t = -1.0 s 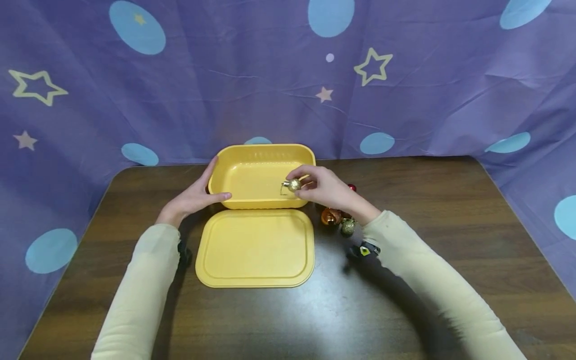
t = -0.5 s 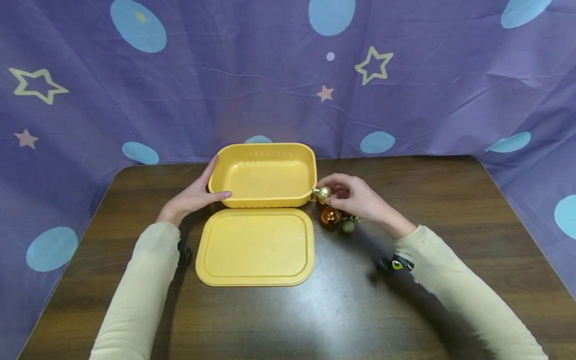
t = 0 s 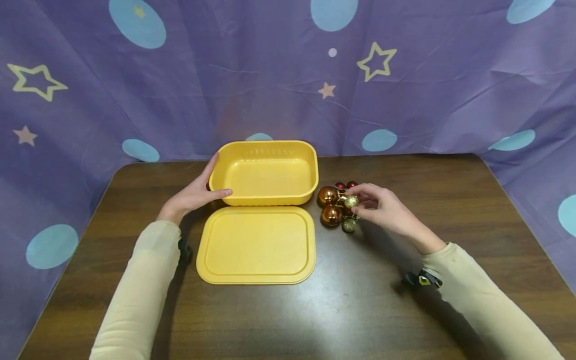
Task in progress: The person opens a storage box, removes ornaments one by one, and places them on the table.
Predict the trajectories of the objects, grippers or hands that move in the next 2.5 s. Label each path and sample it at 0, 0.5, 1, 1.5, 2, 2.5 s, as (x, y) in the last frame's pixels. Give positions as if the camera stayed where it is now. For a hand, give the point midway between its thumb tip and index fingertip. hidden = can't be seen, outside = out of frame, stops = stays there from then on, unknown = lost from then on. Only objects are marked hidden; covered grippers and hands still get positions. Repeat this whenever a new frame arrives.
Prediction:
small gold ball ornament: (351, 201) (368, 214) (366, 223) (363, 222) stops
right hand: (342, 203) (358, 214) (363, 225) stops

